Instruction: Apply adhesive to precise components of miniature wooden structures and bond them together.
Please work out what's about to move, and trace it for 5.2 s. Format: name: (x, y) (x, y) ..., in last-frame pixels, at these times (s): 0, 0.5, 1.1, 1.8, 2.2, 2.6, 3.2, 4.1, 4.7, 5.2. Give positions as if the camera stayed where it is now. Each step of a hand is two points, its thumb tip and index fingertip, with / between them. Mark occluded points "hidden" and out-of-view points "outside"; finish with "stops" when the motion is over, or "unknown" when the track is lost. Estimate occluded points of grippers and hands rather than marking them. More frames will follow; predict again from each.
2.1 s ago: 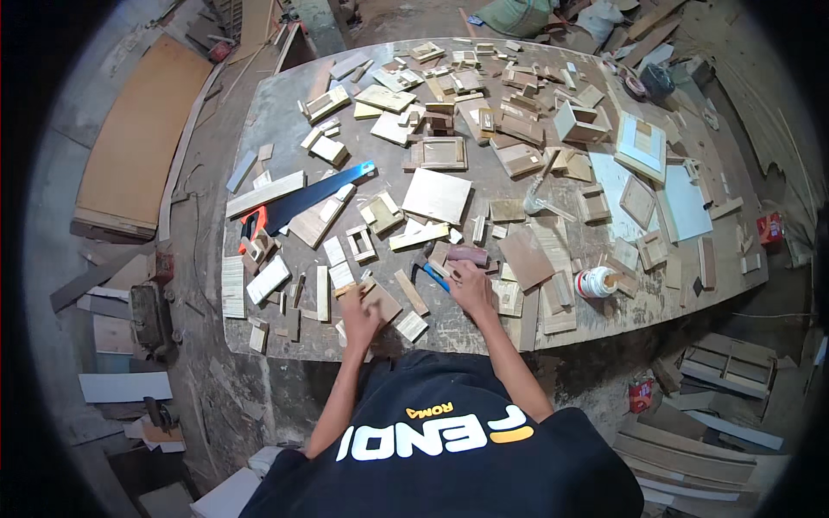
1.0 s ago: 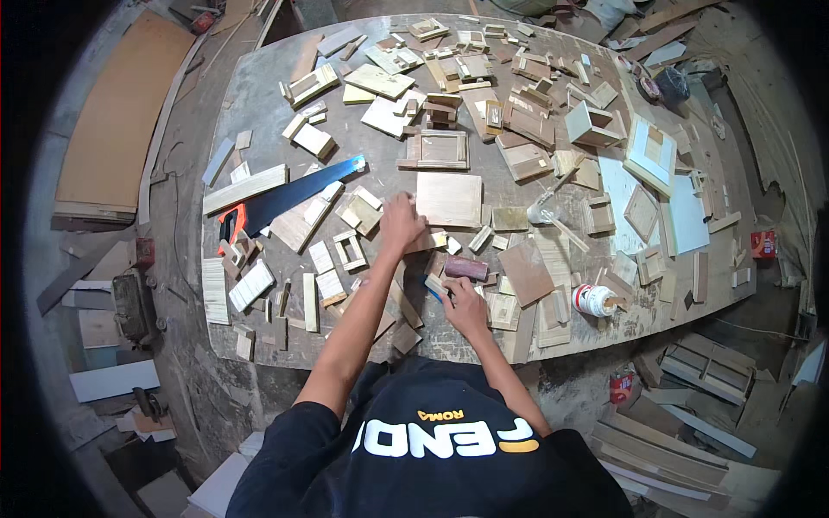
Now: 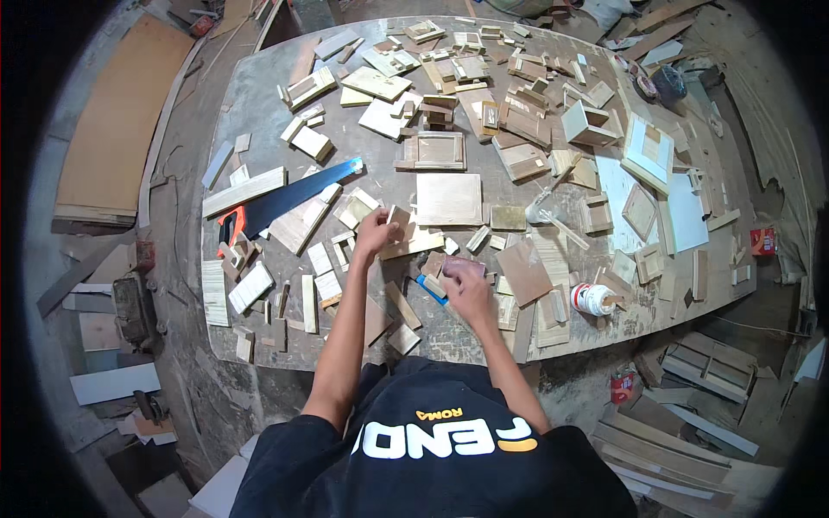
large square board with one white face: (448, 199) (448, 197) (468, 204) (483, 276) (462, 309) (470, 312) (426, 330) (372, 342) (355, 326) (348, 321)
small brown square wood piece: (399, 219) (372, 294) (366, 302) (362, 308) (352, 320) (337, 327) (366, 251) stops
left hand: (395, 227)/(394, 219) (368, 296)/(368, 288) (360, 304)/(359, 297) (357, 311)/(354, 304) (343, 322)/(342, 316) (330, 328)/(329, 325) (364, 254)/(359, 247) (352, 345)/(354, 337) (332, 331)/(335, 321) (324, 324)/(330, 314)
right hand: (448, 282)/(452, 272) (467, 223)/(453, 195) (491, 195)/(495, 195) (499, 288)/(499, 288) (478, 322)/(483, 321) (474, 332)/(481, 332) (447, 338)/(451, 334) (470, 330)/(487, 323) (489, 320)/(503, 313) (464, 322)/(481, 315)

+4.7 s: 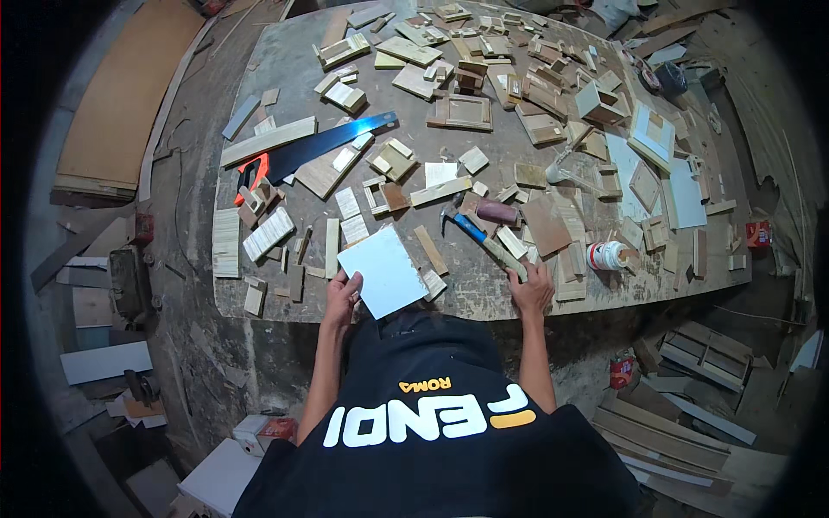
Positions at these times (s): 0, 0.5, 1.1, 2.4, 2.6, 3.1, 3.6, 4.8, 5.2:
large square board with one white face: (382, 271) (374, 265) (334, 279) (461, 251) (451, 251) (438, 254) stops
pale flat wooden strip: (332, 247) (332, 247) (332, 247) (332, 247) (332, 247) (332, 247) (338, 241) (380, 292) (383, 291)
tan wooden slat: (431, 250) (431, 250) (449, 241) hidden hidden hidden hidden hidden hidden
left hand: (358, 274)/(361, 265) (350, 266)/(356, 258) (305, 260)/(335, 255) (323, 281)/(311, 270) (310, 286)/(294, 275) (315, 279)/(302, 270) (350, 254)/(335, 247) (376, 277)/(373, 288) (376, 275)/(374, 286)
right hand: (513, 272)/(526, 265) (490, 272)/(506, 265) (435, 284)/(452, 262) (478, 221)/(487, 216) (471, 223)/(483, 216) (403, 270)/(408, 265) (400, 276)/(411, 258) (394, 294)/(393, 280) (396, 297)/(392, 276)

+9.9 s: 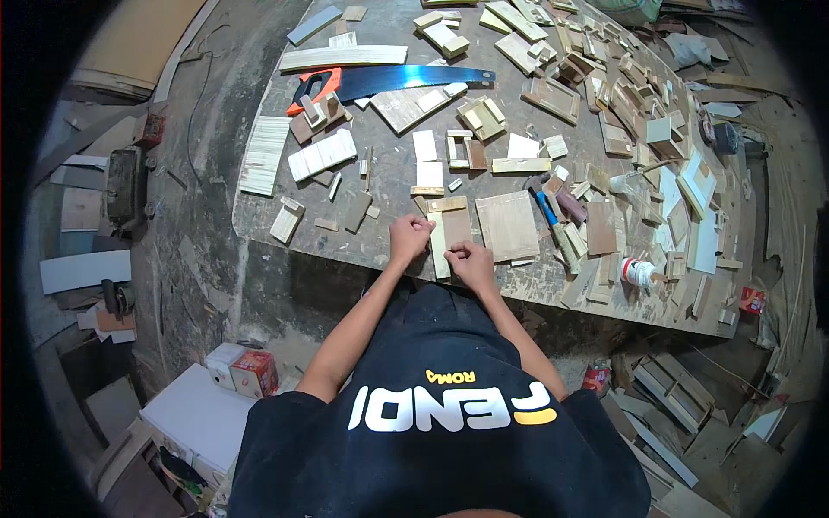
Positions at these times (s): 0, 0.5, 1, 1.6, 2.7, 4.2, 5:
pale flat wooden strip: (438, 245) (439, 245) (445, 248) (525, 187) (511, 184) stops
brown panel with pale edge strip: (455, 224) (455, 224) (455, 224) (455, 224) (456, 236) (446, 238) (446, 237)
left hand: (432, 223)/(425, 228) (432, 221)/(425, 230) (422, 223)/(418, 229) (367, 220)/(353, 213) (423, 214)/(426, 204) (331, 167)/(302, 174) (321, 148)/(306, 149)
right hand: (449, 255)/(454, 244) (444, 255)/(449, 256) (447, 261)/(449, 267) (523, 195)/(532, 203) (457, 241)/(484, 226) (464, 227)/(473, 227) (466, 226)/(474, 229)

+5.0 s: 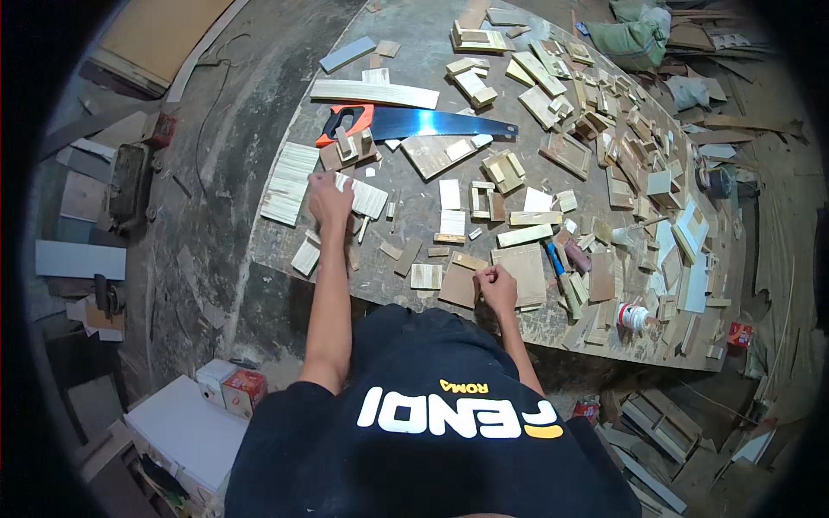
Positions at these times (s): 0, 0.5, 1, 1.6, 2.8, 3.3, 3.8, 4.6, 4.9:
whitish ribbed wooden block: (360, 196) (367, 207) (370, 215) (363, 213) stops
left hand: (349, 184)/(333, 183) (354, 182)/(336, 182) (357, 198)/(341, 198) (442, 285)/(424, 281) (445, 275)/(438, 268) (447, 275)/(440, 267) stops
right hand: (480, 272)/(487, 275) (482, 269)/(488, 274) (486, 268)/(491, 276) (474, 278)/(471, 283) (476, 292)/(479, 284) (476, 294)/(482, 285) (474, 290)/(481, 280) stops

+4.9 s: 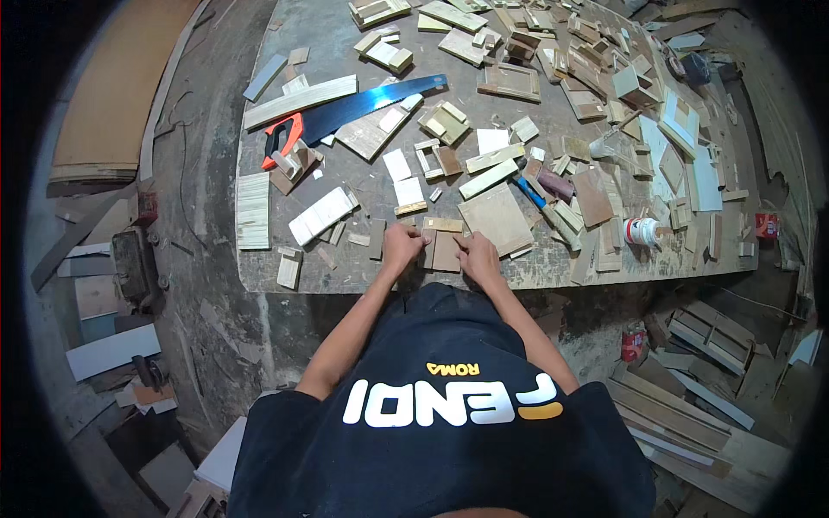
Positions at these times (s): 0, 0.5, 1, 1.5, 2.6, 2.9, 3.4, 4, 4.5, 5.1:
left hand: (428, 239)/(418, 237) (426, 240)/(417, 239) (424, 238)/(416, 240) (421, 239)/(413, 240) (418, 242)/(414, 244) (412, 245)/(408, 247) stops
right hand: (459, 253)/(456, 237) (459, 253)/(456, 237) (457, 254)/(453, 239) (460, 256)/(455, 239) (610, 184)/(615, 188) (626, 164)/(636, 166) (635, 152)/(634, 156) (628, 159)/(628, 161) (632, 155)/(632, 153) (628, 151)/(627, 150)

